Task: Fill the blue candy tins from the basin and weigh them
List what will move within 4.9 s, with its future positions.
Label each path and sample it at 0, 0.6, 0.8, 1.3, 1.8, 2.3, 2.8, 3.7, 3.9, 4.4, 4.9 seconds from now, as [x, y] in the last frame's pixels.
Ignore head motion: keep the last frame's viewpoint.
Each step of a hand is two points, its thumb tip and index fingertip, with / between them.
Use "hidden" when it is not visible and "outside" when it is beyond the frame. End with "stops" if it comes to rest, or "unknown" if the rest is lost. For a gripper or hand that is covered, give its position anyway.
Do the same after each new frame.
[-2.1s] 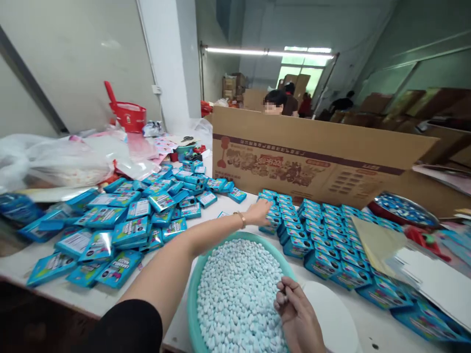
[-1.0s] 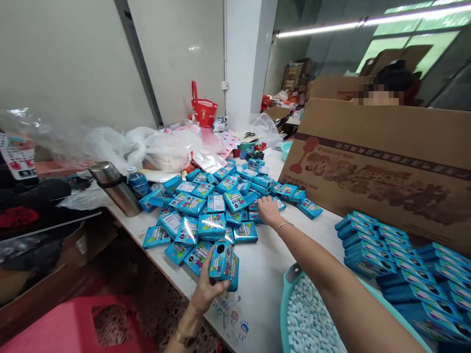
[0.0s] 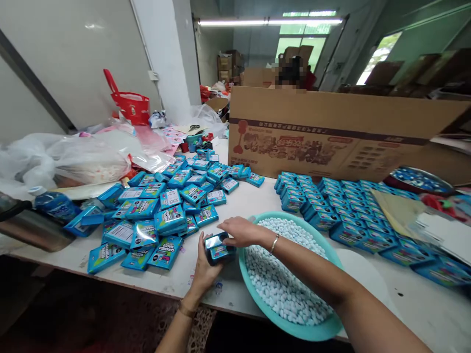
blue candy tin: [216, 242] [229, 230] [263, 237] [277, 242] [280, 239] [283, 240] [262, 235] [280, 243] [281, 240] [282, 243] [270, 235]
blue candy tin: [221, 254] [238, 244] [268, 248] [278, 254] [281, 251] [283, 253] [266, 248] [283, 256] [283, 251] [283, 255] [272, 248]
left hand: [225, 257]/[203, 233] [249, 246]/[217, 219] [268, 255]/[254, 221] [273, 262]/[275, 223] [280, 259]/[277, 218] [281, 261]/[279, 220] [268, 249]/[255, 222] [279, 263]/[279, 229] [280, 260]/[277, 224] [280, 259]/[279, 223] [272, 263]/[268, 229]
right hand: [225, 241]/[221, 233] [267, 275]/[259, 248] [275, 261]/[269, 248] [301, 233]/[304, 230] [314, 217]/[305, 219] [310, 212]/[301, 214] [279, 291]/[276, 251] [312, 224]/[313, 222] [315, 221]/[313, 220] [309, 218]/[304, 217] [298, 240]/[291, 232]

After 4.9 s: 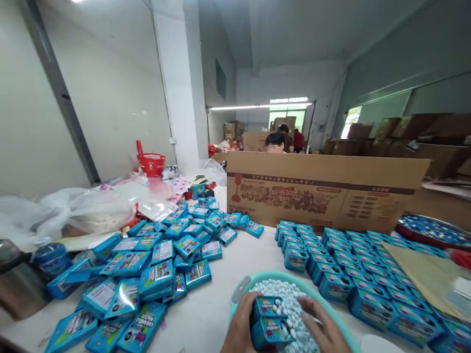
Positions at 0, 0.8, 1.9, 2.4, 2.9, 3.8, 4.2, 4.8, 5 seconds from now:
blue candy tin: [266, 309] [272, 319] [283, 316] [272, 308] [274, 315] [294, 338] [290, 333] [275, 317] [284, 319]
blue candy tin: [271, 332] [272, 346] [284, 339] [270, 336] [268, 351] outside outside [267, 344] [276, 347]
left hand: outside/[265, 300] outside/[268, 304] outside/[276, 301] outside/[266, 300] outside/[268, 302] outside/[291, 321] outside/[286, 316] outside/[269, 306] outside/[276, 302]
right hand: [302, 320]/[295, 307] [302, 313]/[306, 317] [309, 289]/[308, 290] outside/[299, 331] unknown

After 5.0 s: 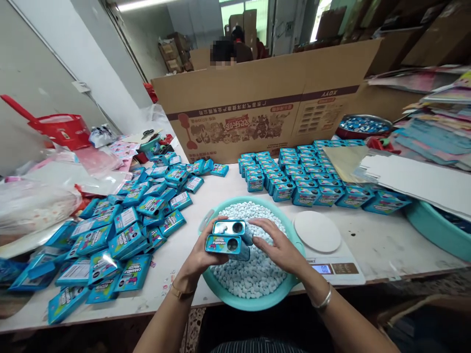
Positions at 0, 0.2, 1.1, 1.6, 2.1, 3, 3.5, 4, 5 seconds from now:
blue candy tin: [230, 228] [256, 228] [323, 218] [328, 219] [325, 219] [320, 218] [315, 215] [261, 233] [257, 186]
blue candy tin: [226, 246] [244, 246] [225, 235] [228, 239] [227, 240] [226, 239] [229, 226] [219, 224] [212, 219]
left hand: [230, 260]/[227, 219] [247, 260]/[242, 217] [230, 243]/[219, 224] [235, 246]/[222, 230] [236, 246]/[223, 230] [232, 243]/[225, 229] [235, 229]/[228, 217] [224, 226]/[217, 215] [219, 221]/[214, 212]
right hand: [252, 239]/[246, 224] [258, 236]/[254, 226] [321, 220]/[319, 210] [334, 222]/[335, 209] [377, 217]/[370, 213] [315, 220]/[317, 205] [322, 210]/[320, 202] [269, 212]/[268, 222] [255, 184]/[257, 181]

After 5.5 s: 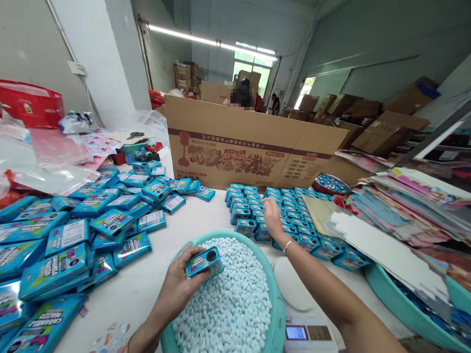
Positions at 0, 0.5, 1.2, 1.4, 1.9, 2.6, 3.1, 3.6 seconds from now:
blue candy tin: [204, 263] [240, 262] [308, 277] [306, 277] [306, 275] [300, 274] stops
left hand: [209, 267]/[206, 253] [245, 266]/[239, 245] [303, 284]/[302, 241] [302, 275]/[298, 226] [303, 283]/[300, 242] [293, 268]/[291, 229] [170, 213]/[148, 201] [137, 245]/[135, 224]
right hand: [258, 204]/[260, 206] [315, 238]/[314, 251] [398, 351]/outside [390, 346]/outside [368, 323]/[378, 321] [233, 311]/[226, 302] [243, 263]/[244, 268] [254, 266]/[258, 264]

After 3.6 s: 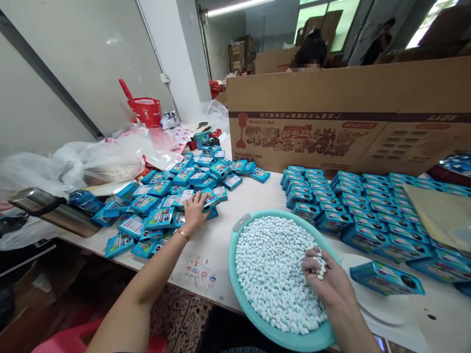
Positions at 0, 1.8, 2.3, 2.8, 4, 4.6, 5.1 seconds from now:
blue candy tin: [214, 197] [225, 223] stops
blue candy tin: [185, 199] [203, 241] stops
left hand: [209, 209]/[207, 194] [218, 254]/[214, 246] unknown
right hand: [314, 251]/[319, 250] [468, 258]/[465, 268] outside outside outside outside/[470, 273] outside

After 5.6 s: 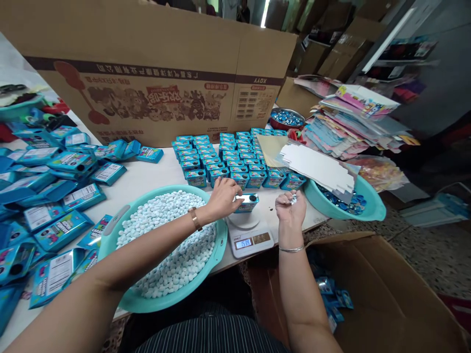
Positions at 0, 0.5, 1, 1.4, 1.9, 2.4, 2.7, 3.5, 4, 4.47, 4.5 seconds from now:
blue candy tin: [246, 203] [249, 202] [245, 202] [252, 202] [191, 148] [193, 167] [213, 172] [193, 178] stops
blue candy tin: [86, 263] [86, 263] [86, 263] [86, 263] [86, 263] [86, 263] [86, 263] [86, 263] [99, 266] [102, 273] [102, 273]
left hand: [242, 199]/[241, 198] [253, 196]/[250, 197] [243, 197]/[242, 197] [258, 206]/[256, 193] [191, 157]/[194, 149] [188, 171]/[191, 165] [207, 177]/[207, 172] [159, 179]/[153, 156] [108, 279]/[93, 253] [80, 252]/[103, 215] [85, 251]/[110, 215]
right hand: [296, 190]/[295, 195] [280, 176]/[275, 185] [264, 183]/[259, 193] [285, 189]/[284, 197] [278, 199]/[284, 203] [261, 198]/[265, 203] [263, 201]/[266, 205] [193, 209]/[194, 211] [174, 241]/[175, 221] [176, 234]/[181, 226] [176, 234]/[181, 225]

